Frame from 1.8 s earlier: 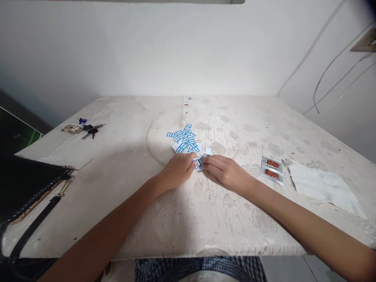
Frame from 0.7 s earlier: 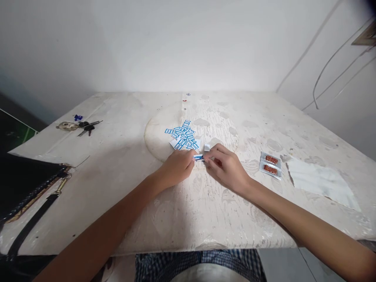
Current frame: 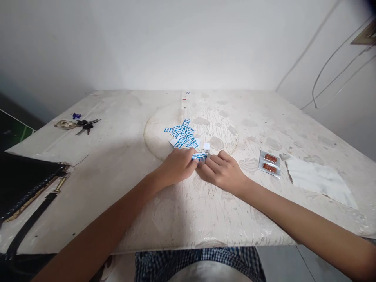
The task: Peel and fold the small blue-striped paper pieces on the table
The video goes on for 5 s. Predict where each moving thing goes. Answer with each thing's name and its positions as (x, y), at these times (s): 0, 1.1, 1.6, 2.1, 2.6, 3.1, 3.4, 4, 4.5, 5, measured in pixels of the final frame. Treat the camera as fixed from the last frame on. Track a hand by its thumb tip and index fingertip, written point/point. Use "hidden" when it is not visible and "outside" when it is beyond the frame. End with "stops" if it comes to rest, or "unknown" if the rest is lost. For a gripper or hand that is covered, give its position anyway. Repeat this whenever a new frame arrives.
blue-striped white paper piece: (207, 146) (207, 146) (207, 146) (207, 146) (207, 146) (206, 146) (206, 146) (205, 146) (214, 143) (207, 156)
right hand: (203, 167)/(205, 171) (207, 159)/(199, 152) (208, 158)/(198, 155) (208, 159)/(205, 159) (212, 160)/(207, 152) (210, 170)/(207, 140) (210, 169)/(207, 140) (208, 147)/(202, 138) (219, 142)/(215, 141) (208, 157)/(204, 158)

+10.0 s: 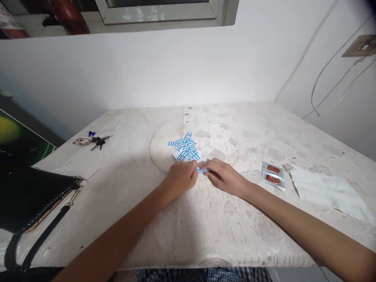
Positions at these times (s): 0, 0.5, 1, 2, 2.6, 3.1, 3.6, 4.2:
left hand: (193, 169)/(193, 174) (192, 168)/(192, 173) (192, 168)/(193, 172) (195, 169)/(194, 172) (195, 169)/(194, 171) (196, 171)/(195, 168) (203, 172)/(197, 173) (202, 172)/(199, 173)
right hand: (209, 173)/(199, 171) (208, 172)/(199, 170) (207, 172)/(195, 166) (207, 172)/(195, 168) (207, 172)/(196, 169) (208, 172)/(197, 164) (208, 171)/(203, 154) (193, 160)/(186, 148)

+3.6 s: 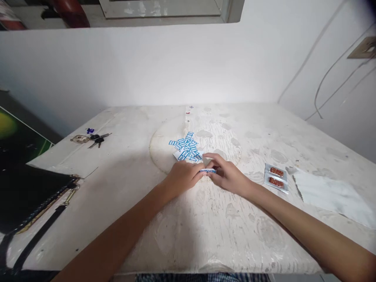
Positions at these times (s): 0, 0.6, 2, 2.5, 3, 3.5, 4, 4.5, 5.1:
blue-striped white paper piece: hidden (192, 151) (214, 177) (211, 178) (221, 170) (211, 172) (207, 173) hidden hidden
right hand: (211, 172)/(205, 154) (194, 160)/(188, 147) (214, 172)/(218, 174) (213, 173)/(213, 174) (226, 172)/(214, 166) (220, 172)/(214, 172) (214, 172)/(212, 173) (214, 172)/(209, 165) (214, 173)/(207, 173)

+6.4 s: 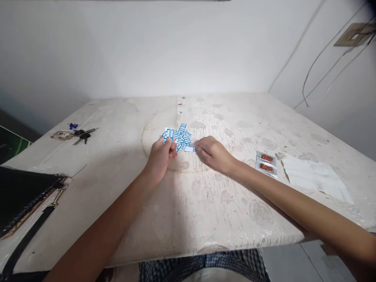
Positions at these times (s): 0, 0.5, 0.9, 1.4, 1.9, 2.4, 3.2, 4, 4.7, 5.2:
stack of blue-striped paper pieces: (169, 135) (168, 139) (182, 152) (194, 163) (194, 164) (198, 163) (199, 169) (200, 162) (197, 163) (173, 137)
blue-striped white paper piece: (190, 149) (188, 145) (201, 145) (203, 158) (200, 162) (207, 158) (203, 165) hidden hidden hidden
left hand: (174, 140)/(172, 146) (174, 142)/(171, 145) (184, 151)/(180, 154) (194, 156)/(194, 166) (196, 168)/(193, 169) (199, 172)/(197, 168) (203, 167)/(202, 171) (193, 167)/(192, 168) (194, 165)/(194, 168) (178, 145)/(177, 149)
right hand: (200, 148)/(194, 147) (193, 150)/(190, 149) (206, 145)/(202, 149) (205, 162)/(203, 161) (204, 165)/(202, 165) (217, 155)/(202, 154) (208, 163)/(200, 166) (206, 164)/(198, 161) (203, 164)/(198, 166) (201, 140)/(195, 135)

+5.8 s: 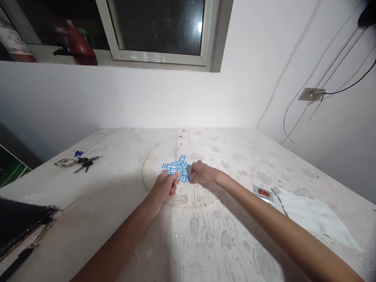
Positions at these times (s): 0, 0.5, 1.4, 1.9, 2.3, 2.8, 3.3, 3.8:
stack of blue-striped paper pieces: (173, 171) (177, 173) (181, 187) (181, 189) (183, 189) (188, 191) (189, 195) (191, 198)
blue-striped white paper piece: (191, 175) (192, 174) (195, 178) (201, 181) (205, 181) (197, 178) (196, 187) (192, 194)
left hand: (178, 178)/(178, 176) (182, 180)/(179, 184) (189, 184)/(189, 184) (189, 184)/(189, 183) (189, 184)/(190, 184) (195, 191)/(196, 189) (192, 183)/(196, 188) (197, 182)/(194, 190)
right hand: (192, 185)/(191, 174) (193, 184)/(192, 180) (199, 186)/(196, 181) (210, 186)/(197, 181) (210, 188)/(204, 184) (203, 178)/(201, 179) (201, 181)/(188, 185) (198, 189)/(189, 193)

